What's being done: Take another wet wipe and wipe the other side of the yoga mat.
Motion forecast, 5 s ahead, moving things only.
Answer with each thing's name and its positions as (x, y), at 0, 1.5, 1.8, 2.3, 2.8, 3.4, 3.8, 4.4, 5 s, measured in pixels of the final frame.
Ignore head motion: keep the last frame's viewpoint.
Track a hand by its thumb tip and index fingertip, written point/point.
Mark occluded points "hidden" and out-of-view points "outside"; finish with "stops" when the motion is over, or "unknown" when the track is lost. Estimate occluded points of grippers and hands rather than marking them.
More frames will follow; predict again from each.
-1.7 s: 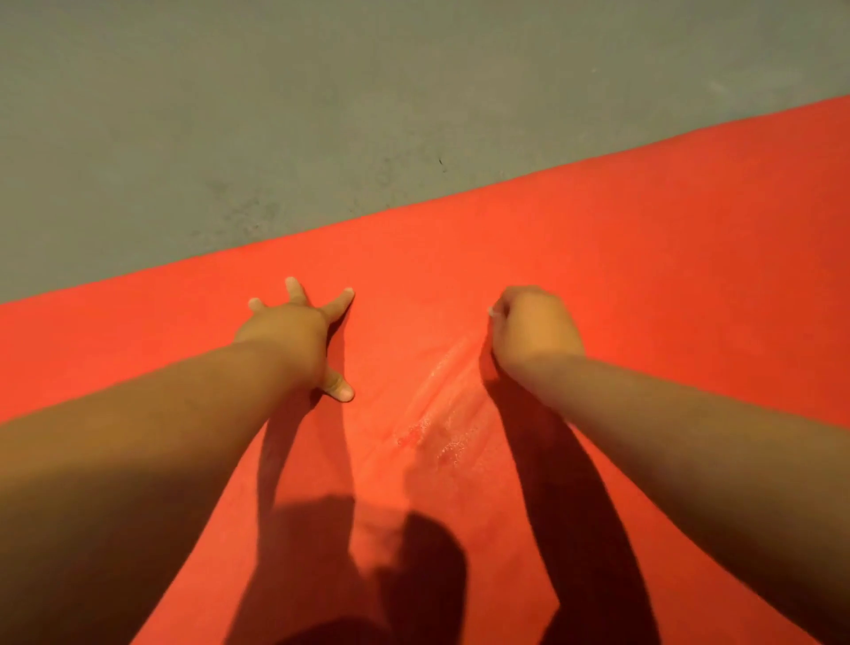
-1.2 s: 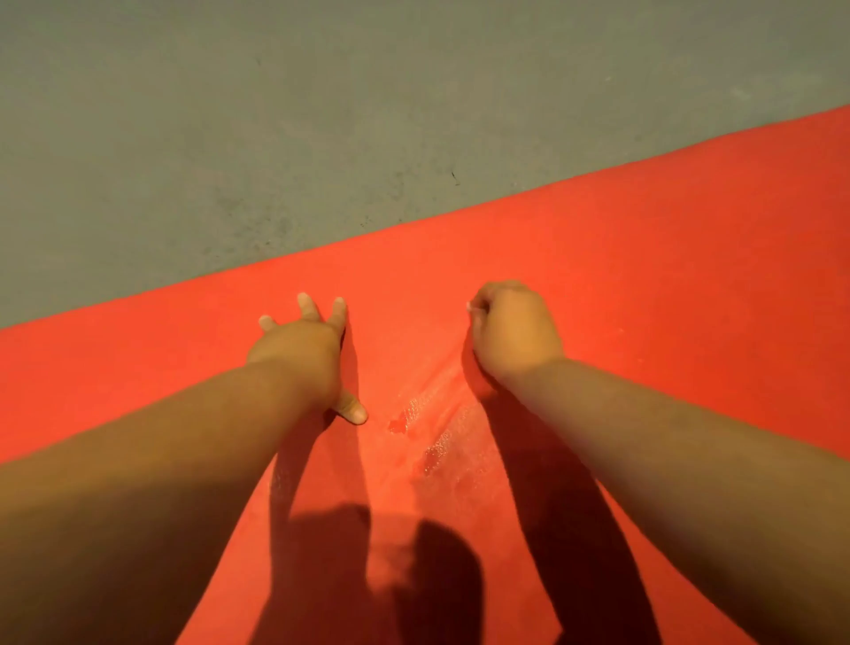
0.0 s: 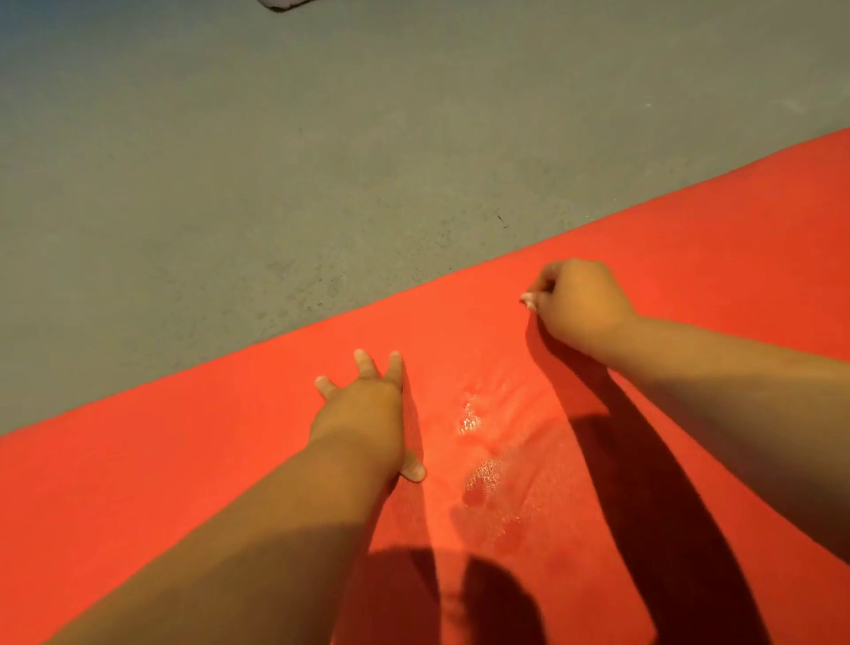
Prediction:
crumpled white wet wipe: (529, 301) (447, 290) (541, 273) (577, 395) (717, 582) outside outside outside outside
left hand: (413, 476)/(390, 346) (415, 476)/(393, 344) (409, 475)/(392, 345) (430, 500)/(408, 412) outside outside outside outside outside
right hand: (527, 299)/(531, 301) (462, 287)/(450, 287) (552, 273)/(547, 274) (590, 391)/(578, 387) (733, 581)/(713, 574) outside outside outside outside

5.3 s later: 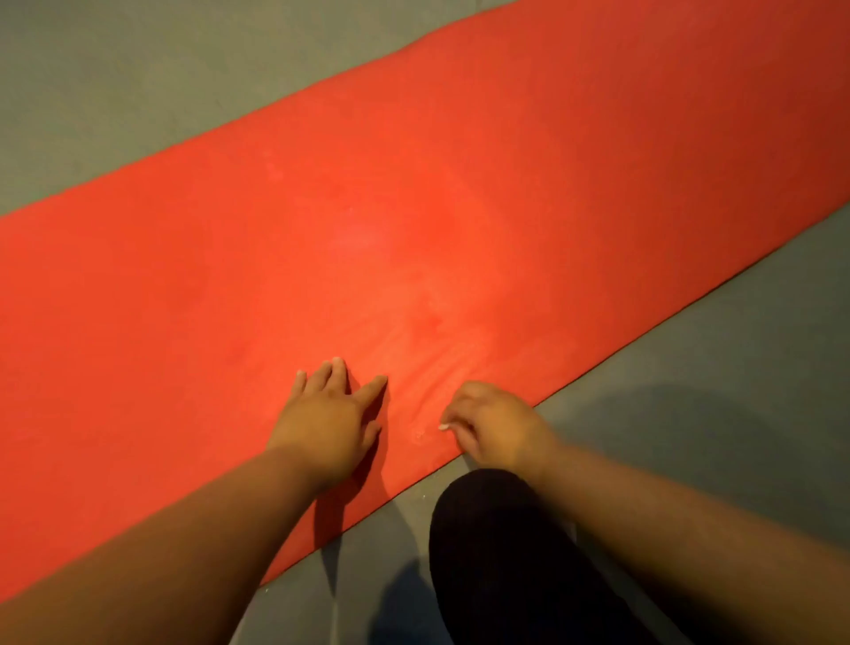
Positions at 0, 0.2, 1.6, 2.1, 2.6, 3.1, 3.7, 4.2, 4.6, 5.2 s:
crumpled white wet wipe: (445, 427) (559, 301) (474, 248) (473, 210) (392, 192) (380, 155) (303, 209) (276, 209) (261, 198) (238, 183)
left hand: (382, 416)/(386, 365) (381, 393)/(378, 336) (349, 331)/(335, 265) (304, 315)/(288, 237) (277, 274)/(254, 203) (251, 278)/(251, 200) (240, 263)/(235, 177) (225, 252)/(209, 173) (219, 245)/(211, 172) (217, 228)/(182, 151)
right hand: (454, 417)/(443, 416) (570, 301)/(565, 299) (473, 248)/(479, 249) (471, 208)/(479, 213) (390, 187)/(396, 189) (378, 149)/(384, 151) (304, 207)/(307, 211) (279, 207)/(276, 209) (315, 154)/(316, 157) (239, 178)/(244, 180)

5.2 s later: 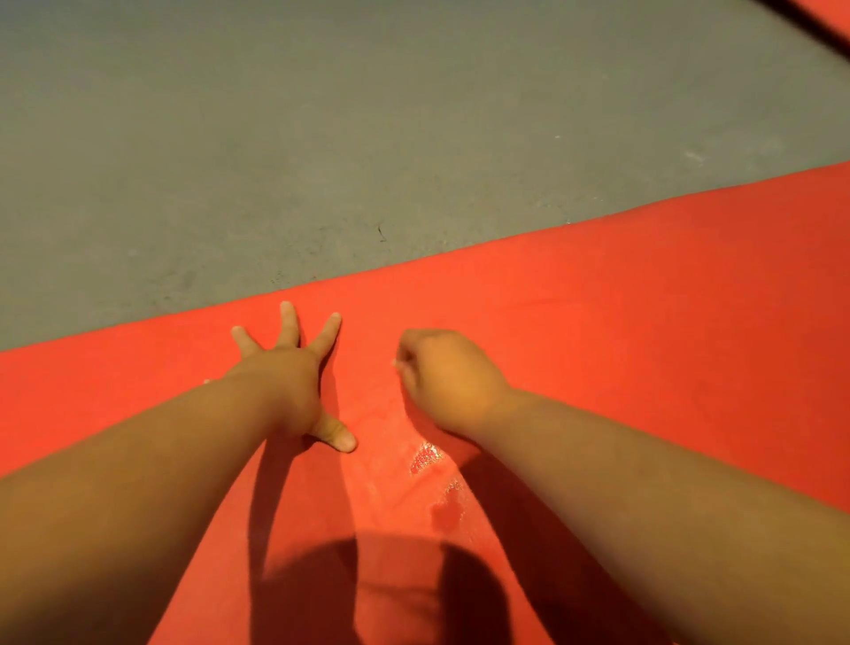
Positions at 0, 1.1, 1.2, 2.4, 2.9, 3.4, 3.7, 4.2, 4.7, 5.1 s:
crumpled white wet wipe: (397, 364) (416, 275) (493, 243) hidden hidden outside (451, 431) (375, 471) (295, 590) outside
left hand: (366, 452)/(335, 303) (352, 460)/(338, 304) (353, 458)/(339, 304) (325, 628)/(349, 570) outside outside (450, 441)/(446, 433) (371, 476)/(369, 464) (287, 603)/(288, 586) outside
right hand: (402, 360)/(405, 359) (421, 275)/(421, 274) (504, 246)/(502, 244) outside outside outside/(686, 624) outside/(697, 601) outside/(690, 603) outside/(660, 618) outside

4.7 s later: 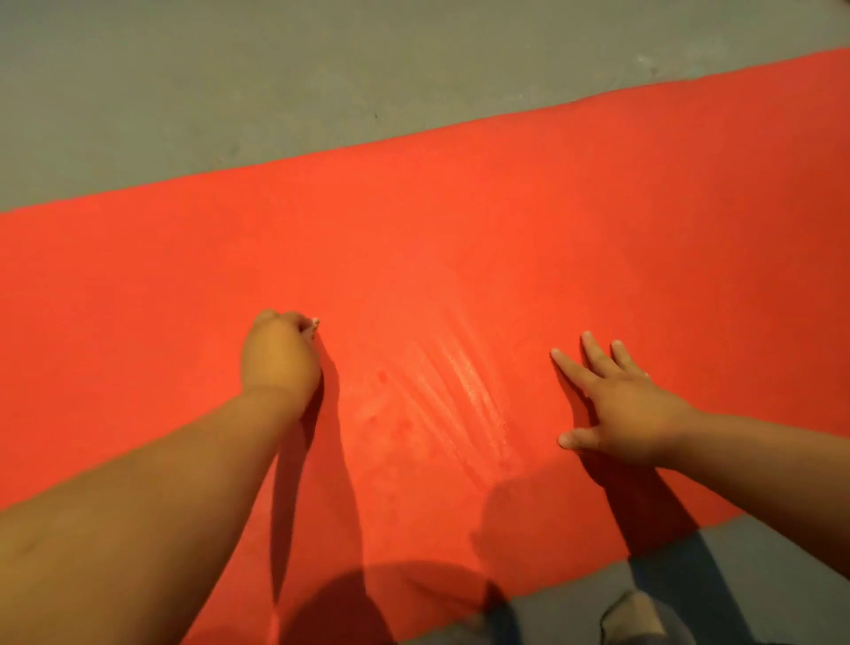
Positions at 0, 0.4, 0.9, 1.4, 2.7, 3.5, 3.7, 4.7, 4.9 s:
crumpled white wet wipe: (313, 323) (344, 389) (310, 434) (272, 484) hidden (559, 477) (516, 486) (441, 517) (396, 514)
left hand: (309, 325)/(310, 325) (332, 384)/(334, 381) (328, 452)/(331, 445) (260, 484)/(264, 481) (511, 536)/(497, 538) (545, 487)/(550, 487) (517, 490)/(495, 496) (432, 520)/(427, 518) (387, 531)/(383, 520)
right hand: (556, 442)/(555, 342) (542, 484)/(540, 396) (510, 562)/(506, 456) (504, 565)/(498, 457) (618, 501)/(602, 388) (637, 503)/(615, 398) (640, 514)/(608, 409) (612, 507)/(617, 433) (612, 506)/(617, 433)

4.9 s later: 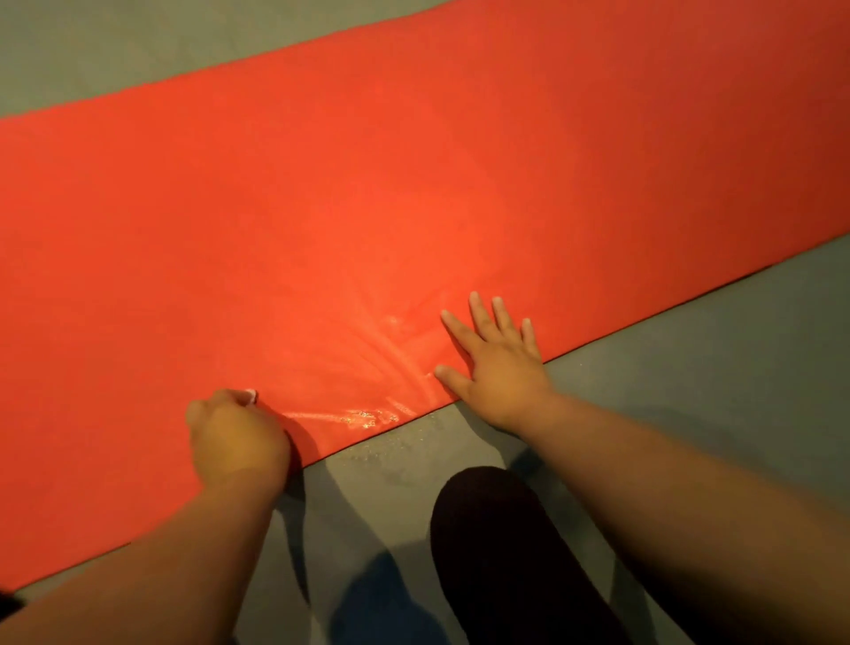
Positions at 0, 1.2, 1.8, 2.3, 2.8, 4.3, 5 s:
crumpled white wet wipe: (251, 396) (436, 351) (427, 288) (464, 278) (500, 268) (556, 323) (522, 340)
left hand: (238, 408)/(242, 404) (429, 355)/(416, 361) (419, 289)/(411, 296) (458, 262)/(449, 268) (494, 267)/(486, 269) (549, 328)/(538, 323) (506, 329)/(514, 325)
right hand: (438, 364)/(446, 305) (520, 285)/(533, 252) (521, 284)/(531, 251) (544, 297)/(549, 261) (558, 302)/(561, 265) (607, 293)/(625, 259) (537, 311)/(521, 323)

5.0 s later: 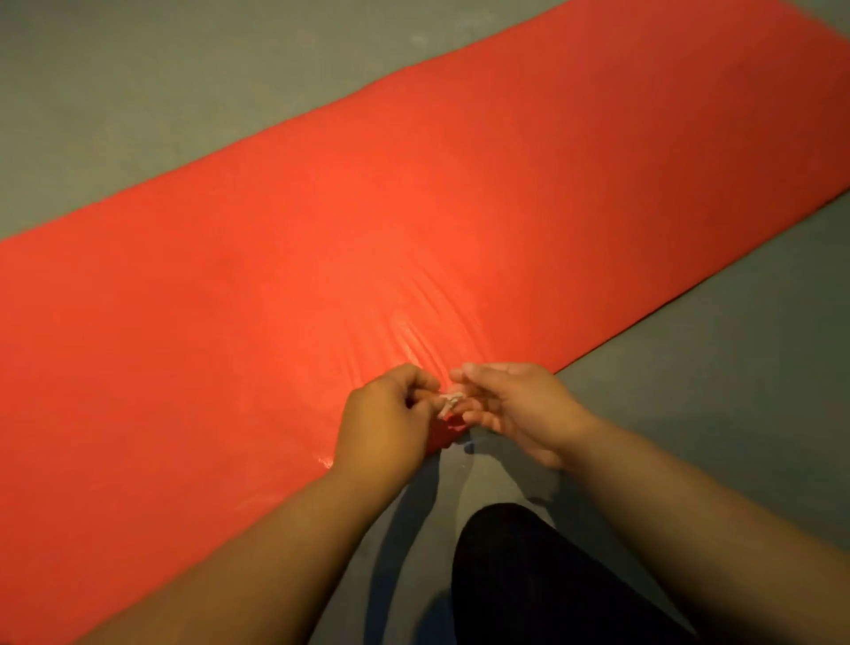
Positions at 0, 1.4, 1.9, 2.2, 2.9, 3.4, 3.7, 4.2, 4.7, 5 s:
crumpled white wet wipe: (449, 403) (547, 349) (543, 354) (446, 421) (459, 359) (471, 326) (382, 197) hidden hidden hidden
left hand: (433, 396)/(437, 392) (342, 450)/(337, 369) (341, 454)/(334, 372) (342, 452)/(335, 369) (342, 454)/(339, 373) (354, 368)/(354, 349) (378, 192)/(375, 188) unknown
right hand: (460, 374)/(450, 384) (554, 350)/(547, 347) (551, 353)/(542, 348) (460, 413)/(454, 416) (468, 355)/(462, 353) (463, 321)/(467, 304) (386, 217)/(381, 144) unknown

